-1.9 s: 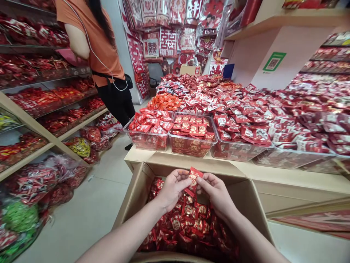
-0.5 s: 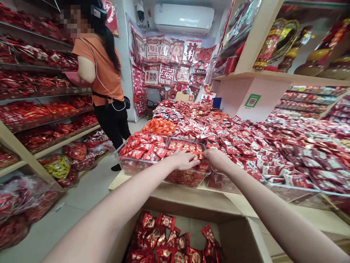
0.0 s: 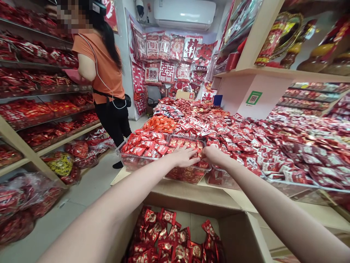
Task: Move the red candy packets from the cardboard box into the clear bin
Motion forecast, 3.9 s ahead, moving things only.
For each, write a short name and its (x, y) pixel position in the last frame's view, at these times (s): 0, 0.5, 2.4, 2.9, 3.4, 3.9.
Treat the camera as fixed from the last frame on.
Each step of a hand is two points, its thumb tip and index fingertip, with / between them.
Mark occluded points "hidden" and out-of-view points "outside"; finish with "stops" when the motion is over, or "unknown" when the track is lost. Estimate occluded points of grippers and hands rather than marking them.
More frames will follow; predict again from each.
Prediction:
red candy packet with gold print: hidden hidden hidden hidden (178, 235) (176, 195)
right hand: (204, 159)/(203, 160) (203, 158)/(197, 157) (181, 232)/(181, 227) outside/(171, 259) (177, 260)/(175, 247) (205, 211)/(206, 199)

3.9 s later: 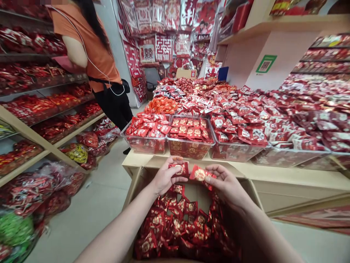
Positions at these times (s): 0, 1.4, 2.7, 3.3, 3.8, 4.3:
red candy packet with gold print: (179, 169) (180, 169) (194, 175) (179, 118) (173, 121) (179, 124)
left hand: (181, 168)/(181, 162) (181, 168)/(181, 161) (190, 174)/(189, 173) (189, 187)/(194, 175) (193, 195)/(202, 189) (188, 231)/(188, 219)
right hand: (207, 179)/(208, 170) (194, 199)/(192, 200) (198, 174)/(197, 174) (178, 118)/(181, 114) (175, 118)/(175, 121) (184, 125)/(183, 122)

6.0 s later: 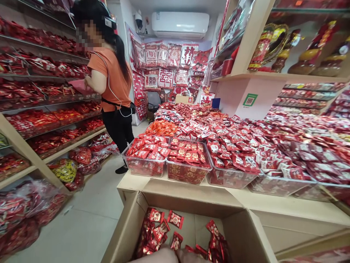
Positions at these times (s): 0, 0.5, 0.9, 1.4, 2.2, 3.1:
red candy packet with gold print: hidden hidden (192, 208) (191, 202) (189, 199) (192, 153)

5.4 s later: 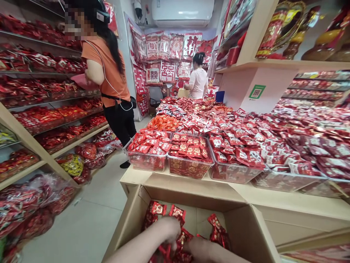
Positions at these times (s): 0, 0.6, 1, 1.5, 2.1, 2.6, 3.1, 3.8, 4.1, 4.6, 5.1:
red candy packet with gold print: hidden (194, 209) (195, 201) (193, 198) (190, 198) (198, 141) (189, 139) (189, 139) (188, 138) hidden hidden
red candy packet with gold print: hidden (185, 223) (187, 223) (187, 220) (185, 218) (184, 220) (187, 226) (186, 223) (186, 223) (183, 216) (198, 197)
left hand: (178, 257)/(174, 247) (193, 204)/(191, 209) (195, 206)/(196, 204) (195, 199)/(196, 207) (191, 194)/(194, 204) (188, 193)/(192, 205) (191, 197)/(195, 209) (190, 194)/(193, 206) (190, 195)/(193, 206) (186, 189)/(189, 198) (194, 195)/(197, 194)
right hand: outside/(184, 259) (200, 214)/(199, 216) (201, 205)/(199, 209) (198, 203)/(196, 211) (201, 218)/(192, 208) (199, 146)/(199, 146) (192, 143)/(192, 144) (192, 138)/(189, 137) (192, 140)/(188, 138) (196, 155)/(192, 153) (202, 202)/(198, 201)

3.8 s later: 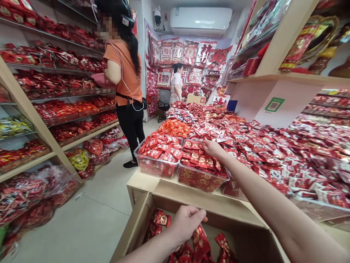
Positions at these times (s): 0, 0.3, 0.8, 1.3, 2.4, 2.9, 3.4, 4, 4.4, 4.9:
red candy packet with gold print: (200, 242) (200, 241) (198, 234) (216, 214) (237, 152) (210, 140) (209, 146) (203, 143) (204, 146) hidden
red candy packet with gold print: hidden hidden hidden (199, 242) (193, 166) hidden hidden hidden hidden hidden
left hand: (206, 209)/(207, 222) (206, 210)/(207, 222) (202, 203)/(204, 213) (212, 212)/(214, 210) (208, 156)/(208, 153) (203, 152)/(204, 150) (204, 155)/(202, 153) (202, 153)/(197, 144) (206, 155)/(200, 145) (204, 152)/(200, 146)
right hand: (206, 145)/(202, 143) (206, 148)/(201, 144) (214, 166)/(209, 163) (222, 222)/(216, 219) (236, 152)/(237, 147) (210, 141)/(212, 141) (212, 150)/(210, 146) (204, 145)/(204, 143) (206, 150)/(205, 147) (207, 149)/(205, 148)

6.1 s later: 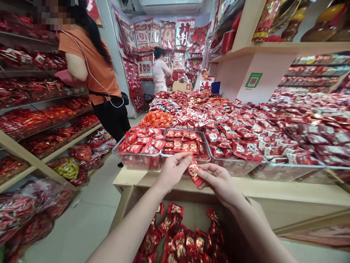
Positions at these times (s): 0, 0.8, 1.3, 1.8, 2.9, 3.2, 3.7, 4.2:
red candy packet with gold print: (194, 172) (186, 176) (189, 182) (188, 176) (194, 135) (196, 135) hidden hidden
left hand: (193, 157)/(194, 154) (183, 175)/(180, 160) (184, 172)/(184, 165) (187, 175)/(182, 167) (187, 183)/(188, 181) (189, 189)/(191, 189) (182, 253)/(184, 226) unknown
right hand: (199, 172)/(196, 170) (196, 183)/(197, 173) (200, 187)/(196, 184) (197, 182)/(198, 177) (199, 137)/(198, 140) (201, 141)/(199, 144) (190, 252)/(185, 233) (192, 247)/(188, 243)

